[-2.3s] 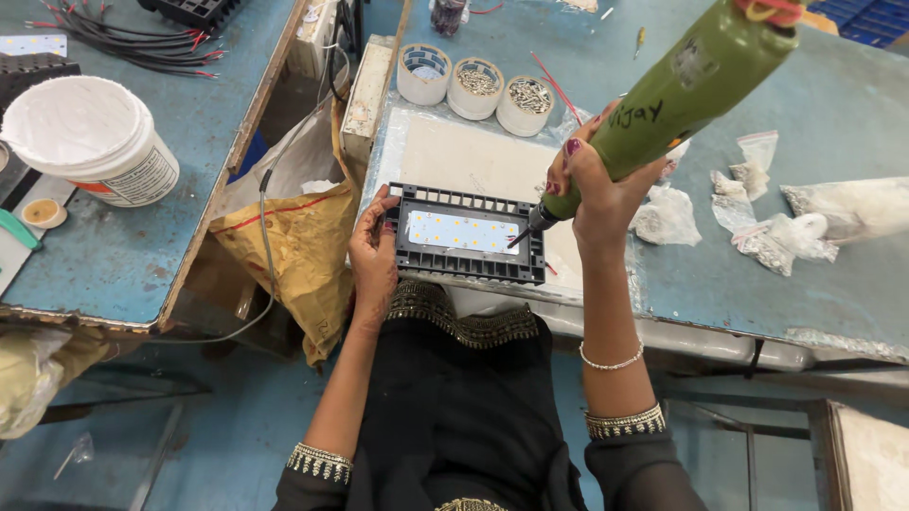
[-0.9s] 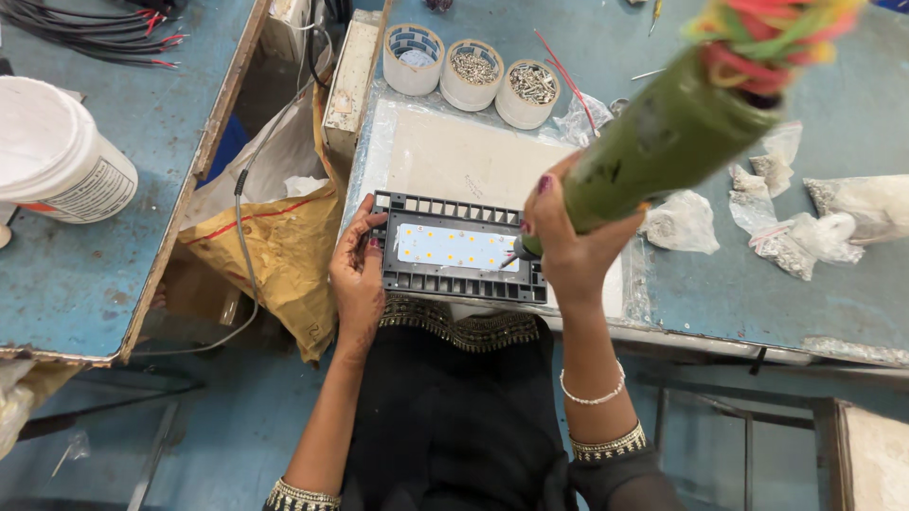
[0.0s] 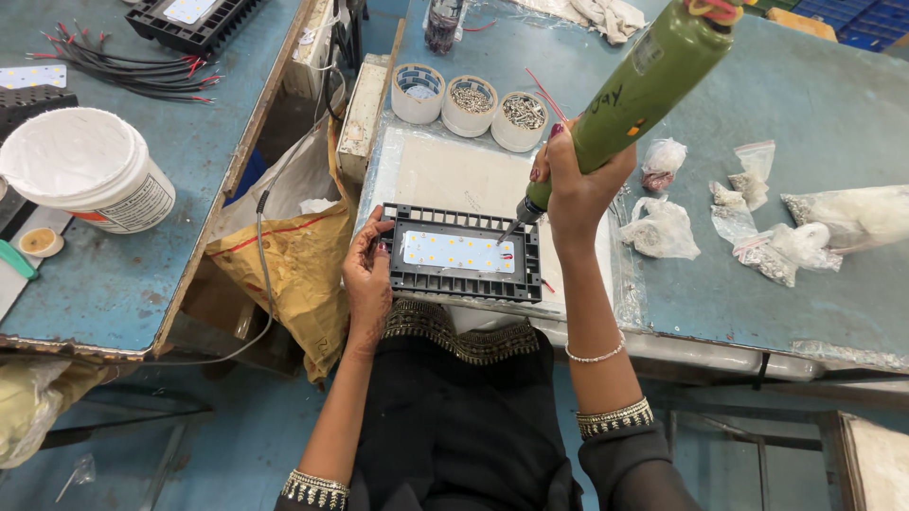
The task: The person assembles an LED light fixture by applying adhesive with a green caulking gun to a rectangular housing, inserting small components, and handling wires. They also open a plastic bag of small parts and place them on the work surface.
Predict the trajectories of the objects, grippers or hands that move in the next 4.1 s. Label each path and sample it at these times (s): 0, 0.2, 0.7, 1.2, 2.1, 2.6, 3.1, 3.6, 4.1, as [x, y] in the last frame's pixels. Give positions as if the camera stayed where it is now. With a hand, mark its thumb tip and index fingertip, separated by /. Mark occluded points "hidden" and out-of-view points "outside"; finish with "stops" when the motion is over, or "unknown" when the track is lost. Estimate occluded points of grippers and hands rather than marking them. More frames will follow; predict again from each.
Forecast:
green electric screwdriver: [625, 102] [626, 103] [627, 105] [627, 104] [639, 130] [572, 86] [569, 72] [499, 45] [499, 45]
left hand: [381, 250]/[391, 226] [381, 249]/[392, 225] [382, 248]/[392, 226] [382, 248]/[392, 225] [382, 249]/[391, 231] [382, 247]/[391, 229] [385, 245]/[383, 221] [379, 261]/[373, 229] [389, 265]/[394, 237]
right hand: [559, 132]/[570, 130] [559, 131]/[569, 129] [558, 135]/[577, 115] [558, 136]/[574, 117] [553, 168]/[567, 140] [529, 148]/[535, 113] [553, 98]/[559, 71] [551, 252]/[538, 240] [541, 311]/[545, 265]

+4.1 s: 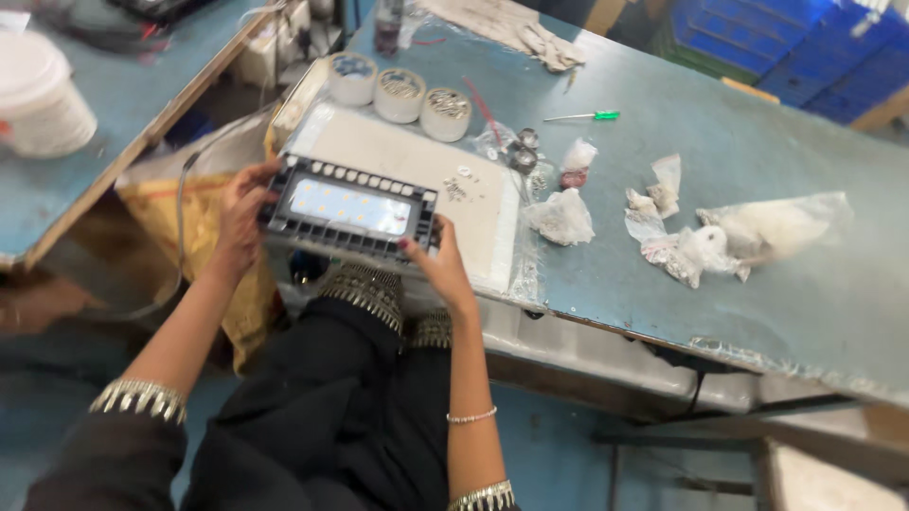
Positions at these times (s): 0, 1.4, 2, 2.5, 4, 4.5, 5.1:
black rectangular LED housing: [349, 210] [585, 300] [626, 259] [614, 257] stops
small shiny metal cup: [521, 159] [521, 159] [521, 159] [531, 133] [372, 194] stops
LED chip with red and black wires: hidden hidden hidden hidden [461, 112] [422, 171] [284, 278]
left hand: [264, 192]/[273, 167] [435, 155]/[506, 167] [517, 140]/[509, 128] [543, 141]/[527, 123] [360, 191]/[361, 158] [335, 182]/[332, 129] [267, 277]/[286, 272]
right hand: [401, 243]/[429, 214] [663, 335]/[653, 334] [660, 311]/[649, 324] [688, 361]/[680, 364] [485, 137]/[489, 136] [443, 214]/[443, 210] [435, 148]/[449, 141]

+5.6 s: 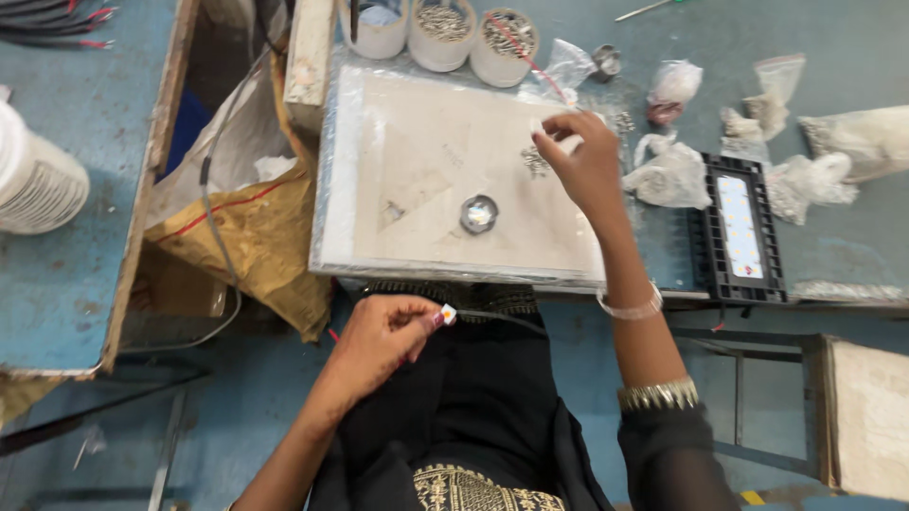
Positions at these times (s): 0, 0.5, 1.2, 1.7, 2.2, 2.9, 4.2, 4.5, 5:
LED chip with red and black wires: [447, 314] [455, 313] [453, 331] [461, 340] [464, 341] [468, 353] [439, 297] [438, 247] [442, 250]
small white plastic holder ring: [540, 131] [462, 310] [459, 325] [463, 334] [466, 337] [470, 348] [448, 294] [446, 247] [451, 260]
left hand: [436, 319]/[442, 325] [445, 320]/[459, 309] [447, 333]/[467, 321] [440, 334]/[465, 348] [455, 350]/[474, 341] [455, 358]/[453, 355] [430, 298]/[435, 290] [432, 248]/[434, 244] [436, 254]/[437, 244]
right hand: [533, 146]/[544, 135] [458, 330]/[472, 299] [455, 351]/[469, 325] [461, 362]/[467, 326] [479, 348]/[476, 325] [485, 363]/[480, 351] [485, 319]/[476, 271] [551, 109]/[544, 96] [398, 38]/outside

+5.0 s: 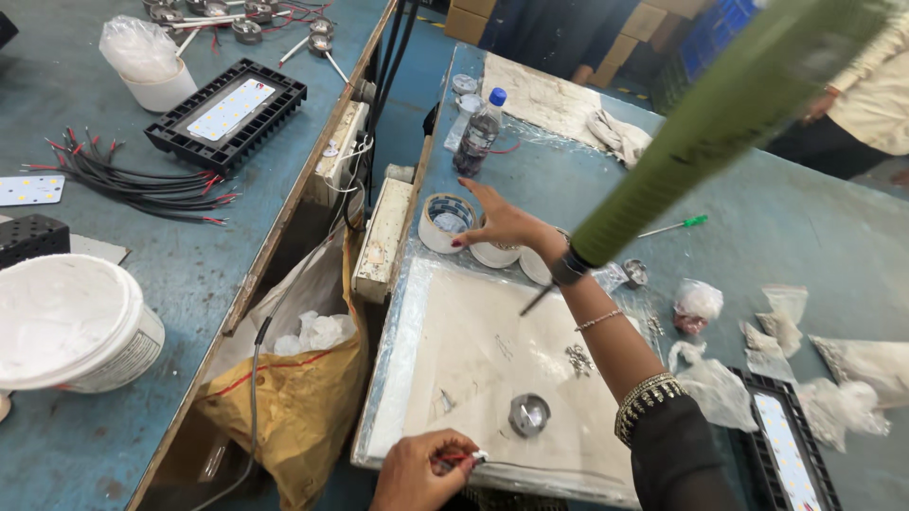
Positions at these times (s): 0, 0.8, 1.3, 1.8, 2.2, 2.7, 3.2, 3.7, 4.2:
LED chip with red and black wires: [479, 456] [481, 458] [480, 450] [479, 452] [479, 455] [480, 459] [480, 458] [478, 454] [465, 432]
small white plastic holder ring: [479, 456] [481, 458] [480, 450] [479, 452] [479, 455] [480, 459] [480, 458] [478, 454] [465, 432]
tape roll with blue printed core: [446, 223] [490, 196] [506, 190] stops
thin paste applicator stick: hidden hidden hidden hidden hidden [473, 236] [474, 233] [475, 230] [525, 312]
left hand: [472, 461]/[473, 447] [474, 463]/[475, 448] [476, 455]/[475, 441] [475, 459]/[472, 449] [475, 463]/[473, 452] [477, 465]/[473, 455] [478, 466]/[474, 455] [473, 459]/[470, 448] [454, 429]/[457, 425]
right hand: [457, 244]/[463, 178] [478, 197]/[491, 175] [463, 239]/[463, 232] [468, 229]/[468, 229] [471, 231]/[471, 231] [475, 223]/[479, 221] [481, 223]/[484, 223] [486, 227]/[488, 227] [550, 314]/[541, 312]

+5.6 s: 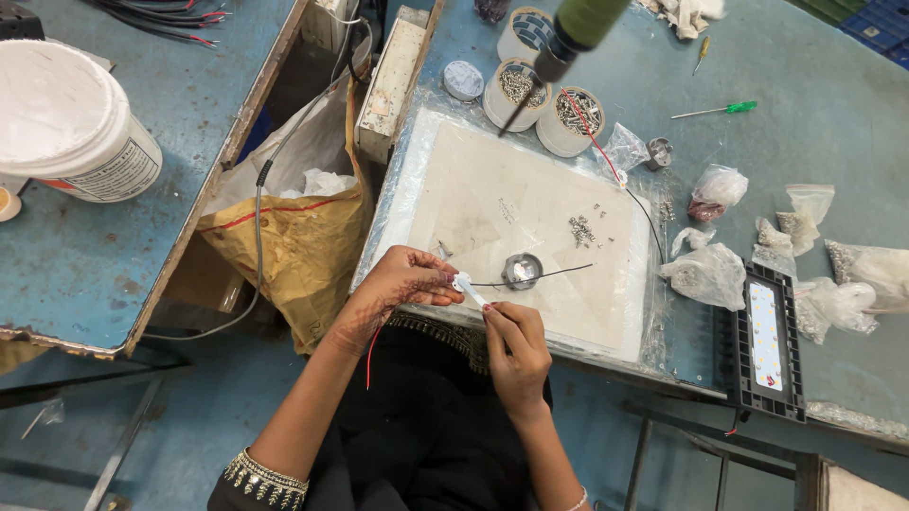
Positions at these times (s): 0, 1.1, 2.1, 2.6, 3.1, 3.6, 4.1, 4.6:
thin paste applicator stick: [476, 297] [472, 298] [478, 290] [475, 300] [471, 303] [480, 300] [562, 128] hidden
right hand: [487, 316]/[490, 309] [485, 320]/[484, 311] [495, 294]/[495, 285] [490, 312]/[493, 303] [485, 322]/[485, 315] [496, 314]/[498, 306] [582, 144]/[582, 137] [490, 77]/[492, 70]

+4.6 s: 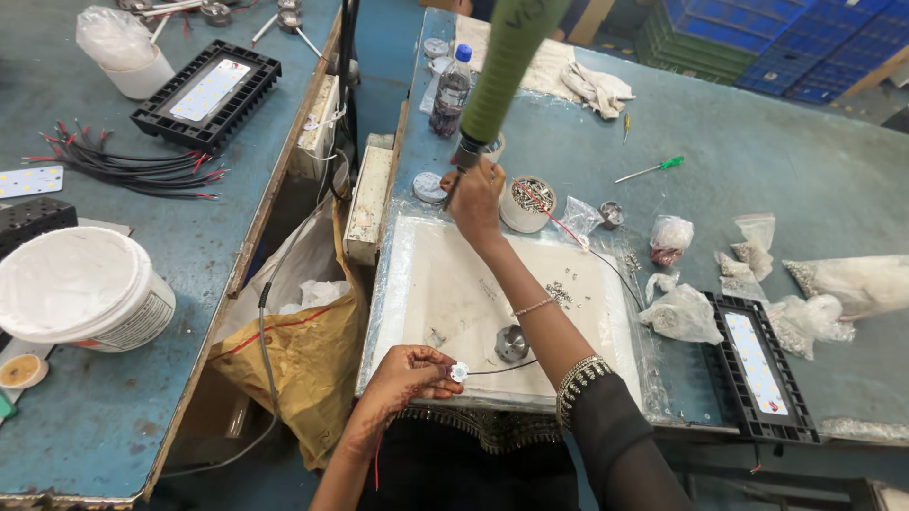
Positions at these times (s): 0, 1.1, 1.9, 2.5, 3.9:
small shiny metal cup: [511, 343] [504, 357] [511, 375] stops
LED chip with red and black wires: [459, 372] [424, 440] [521, 468] outside outside
small white plastic holder ring: [459, 372] [424, 440] [521, 468] outside outside
left hand: [445, 366]/[451, 364] [405, 437]/[416, 431] [505, 465]/[515, 457] outside outside
right hand: [447, 187]/[448, 182] [500, 379]/[510, 336] [545, 480]/[532, 464] outside outside

